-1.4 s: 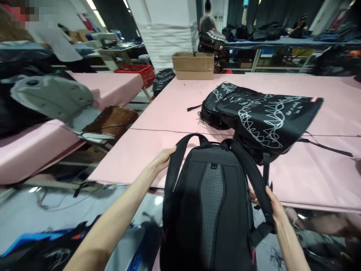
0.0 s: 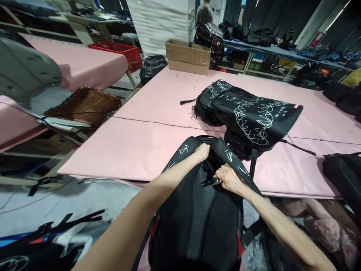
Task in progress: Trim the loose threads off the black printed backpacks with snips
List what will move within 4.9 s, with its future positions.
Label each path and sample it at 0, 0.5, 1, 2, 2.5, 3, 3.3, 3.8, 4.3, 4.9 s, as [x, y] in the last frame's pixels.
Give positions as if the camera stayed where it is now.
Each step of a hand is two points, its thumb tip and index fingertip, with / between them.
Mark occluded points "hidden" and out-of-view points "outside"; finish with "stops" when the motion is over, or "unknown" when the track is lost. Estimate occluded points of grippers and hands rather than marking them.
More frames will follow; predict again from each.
black printed backpack: [200, 209] [201, 206] [202, 204] [203, 205] [201, 203] [201, 203] [201, 210] [205, 218] [203, 224] [197, 220]
small black thread snips: [213, 181] [228, 191] [222, 182] [217, 159] [215, 159] [214, 160] [222, 169] [246, 215] [245, 217] [226, 208]
right hand: [215, 175]/[219, 180] [226, 184]/[221, 185] [222, 179]/[217, 179] [220, 163]/[220, 160] [213, 165]/[213, 165] [216, 162]/[214, 160] [220, 174]/[217, 169] [231, 221]/[227, 213] [233, 222]/[228, 215] [227, 212]/[224, 206]

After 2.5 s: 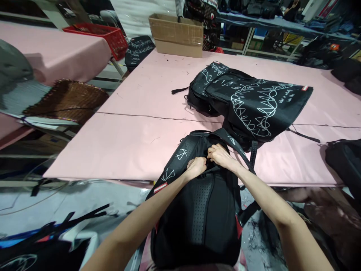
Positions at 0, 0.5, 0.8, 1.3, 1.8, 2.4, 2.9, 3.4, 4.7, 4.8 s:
black printed backpack: [197, 202] [197, 202] [195, 214] [194, 234] [191, 242] [186, 235] [192, 217] [192, 214] [192, 197] [193, 195]
small black thread snips: [211, 154] [210, 155] [218, 167] [244, 226] [243, 229] [220, 217] hidden hidden [213, 166] [209, 192]
left hand: [203, 167]/[205, 167] [198, 169]/[206, 161] [195, 182]/[195, 186] outside outside [195, 267]/[194, 268] [207, 184]/[208, 179] [202, 176]/[201, 181] [150, 240]/[152, 223] [143, 240]/[146, 226]
right hand: [210, 160]/[209, 160] [213, 157]/[210, 155] [216, 172]/[212, 167] [226, 234]/[222, 224] [228, 236]/[222, 226] [222, 223]/[218, 214] [216, 181]/[214, 180] [215, 178]/[215, 180] [211, 170]/[208, 171] [212, 192]/[211, 190]

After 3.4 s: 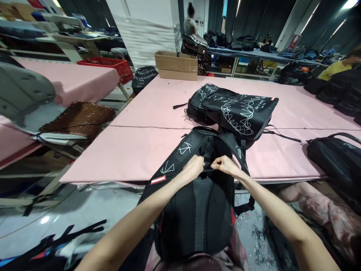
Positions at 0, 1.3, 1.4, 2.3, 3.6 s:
black printed backpack: [196, 196] [195, 185] [195, 184] [198, 185] [200, 188]
small black thread snips: hidden [211, 159] [209, 181] [237, 217] hidden
left hand: [202, 164]/[202, 170] [160, 222]/[162, 206] [155, 222]/[157, 211] [166, 204]/[168, 201] [164, 198]/[169, 201]
right hand: [212, 166]/[213, 169] [209, 162]/[207, 165] [211, 180]/[210, 180] [231, 217]/[229, 215] [229, 215]/[230, 222]

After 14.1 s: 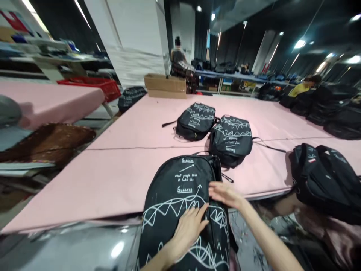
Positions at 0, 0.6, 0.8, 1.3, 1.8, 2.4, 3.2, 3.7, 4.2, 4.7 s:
black printed backpack: [185, 215] [184, 227] [184, 227] [182, 232] [186, 232] [190, 233] [192, 228] [193, 231] [190, 235] [204, 241]
small black thread snips: [227, 178] [228, 177] [237, 183] [220, 182] [225, 184] [227, 182] [217, 183] [233, 179] [236, 188] [240, 198]
left hand: [206, 223]/[210, 210] [166, 171]/[164, 169] [163, 176]/[164, 175] [152, 181]/[155, 179] [152, 190]/[155, 193] [194, 185]/[193, 179] [210, 176]/[209, 180] [191, 175]/[191, 182] [156, 201]/[153, 199] [169, 200]/[166, 208]
right hand: [220, 182]/[217, 182] [229, 176]/[228, 179] [236, 178]/[233, 183] [211, 185]/[215, 189] [216, 186]/[220, 190] [221, 182]/[226, 190] [219, 186]/[218, 184] [229, 180]/[228, 177] [219, 202]/[222, 205] [231, 197]/[233, 202]

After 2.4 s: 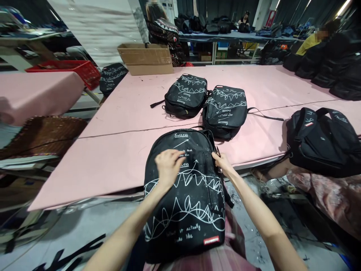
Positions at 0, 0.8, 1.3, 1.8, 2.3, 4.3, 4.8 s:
black printed backpack: [184, 196] [187, 192] [186, 194] [184, 197] [197, 201] [173, 199] [122, 238]
small black thread snips: [218, 152] [208, 154] [225, 149] [228, 157] [231, 165] hidden hidden
left hand: [183, 157]/[183, 152] [202, 148]/[201, 153] [180, 148]/[182, 155] [150, 174]/[149, 173] [162, 172]/[161, 178] [191, 173]/[187, 174] outside
right hand: [211, 153]/[217, 160] [210, 157]/[210, 155] [221, 150]/[221, 148] [212, 170]/[215, 173] [222, 165]/[225, 169] unknown

